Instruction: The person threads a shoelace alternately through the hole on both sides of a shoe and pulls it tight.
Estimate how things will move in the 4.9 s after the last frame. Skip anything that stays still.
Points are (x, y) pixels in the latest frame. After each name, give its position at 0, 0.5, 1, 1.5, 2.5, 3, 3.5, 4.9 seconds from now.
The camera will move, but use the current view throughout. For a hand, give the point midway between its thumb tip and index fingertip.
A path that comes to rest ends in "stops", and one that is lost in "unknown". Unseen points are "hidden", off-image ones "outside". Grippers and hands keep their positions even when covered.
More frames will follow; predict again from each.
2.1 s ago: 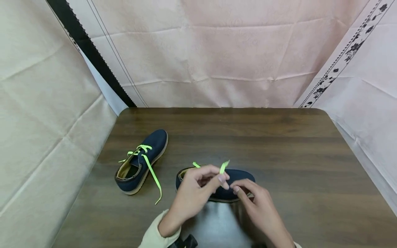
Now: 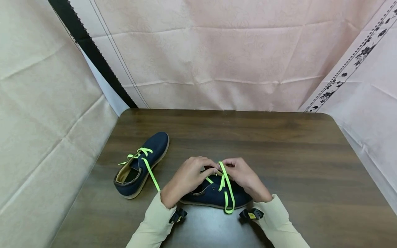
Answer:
neon green shoelace: (227, 185) (227, 186) (226, 184) (221, 182) (219, 181) (217, 181) (215, 181) (218, 184)
left hand: (217, 171) (215, 174) (215, 179) (214, 194) (212, 215) (207, 217) (196, 209) (216, 196)
right hand: (216, 167) (217, 171) (215, 167) (216, 165) (216, 164) (216, 164) (216, 170) (213, 181)

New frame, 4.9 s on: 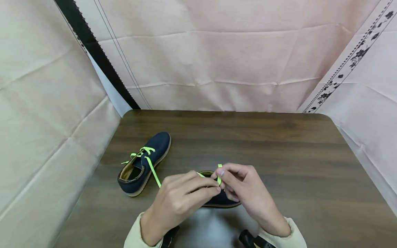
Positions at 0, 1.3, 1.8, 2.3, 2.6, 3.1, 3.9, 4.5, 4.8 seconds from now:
neon green shoelace: (219, 178) (215, 172) (214, 176) (214, 177) (214, 177) (213, 177) (215, 180) (213, 185) (213, 186)
left hand: (217, 190) (206, 169) (209, 193) (209, 193) (209, 192) (212, 193) (213, 201) (210, 219) (204, 224)
right hand: (214, 176) (211, 177) (211, 181) (212, 181) (211, 182) (212, 184) (214, 172) (214, 179) (215, 177)

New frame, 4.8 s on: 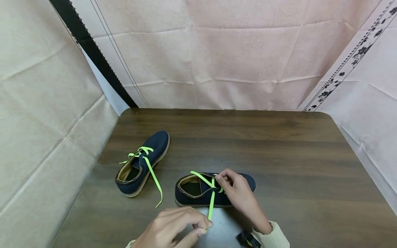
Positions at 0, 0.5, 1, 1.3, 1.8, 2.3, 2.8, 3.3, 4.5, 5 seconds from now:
neon green shoelace: (213, 187) (214, 190) (213, 189) (213, 189) (187, 176) (212, 190) stops
left hand: (205, 229) (206, 239) (191, 177) (187, 179) (174, 173) (189, 168) (208, 175) (209, 175) (207, 172) (207, 171)
right hand: (214, 178) (217, 178) (216, 181) (216, 179) (190, 174) (200, 177) (212, 183) stops

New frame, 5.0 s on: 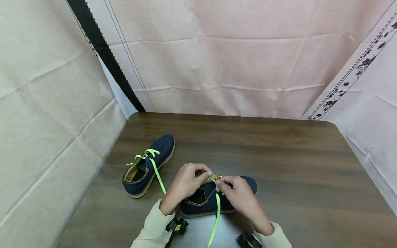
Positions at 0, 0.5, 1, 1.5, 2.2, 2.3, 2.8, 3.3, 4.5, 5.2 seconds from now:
left hand: (211, 174) (209, 176) (207, 176) (201, 165) (209, 176) (208, 173) (203, 160) (202, 162) (183, 175) unknown
right hand: (216, 186) (212, 184) (212, 185) (211, 187) (213, 186) (212, 186) (215, 185) (232, 185) (241, 191) unknown

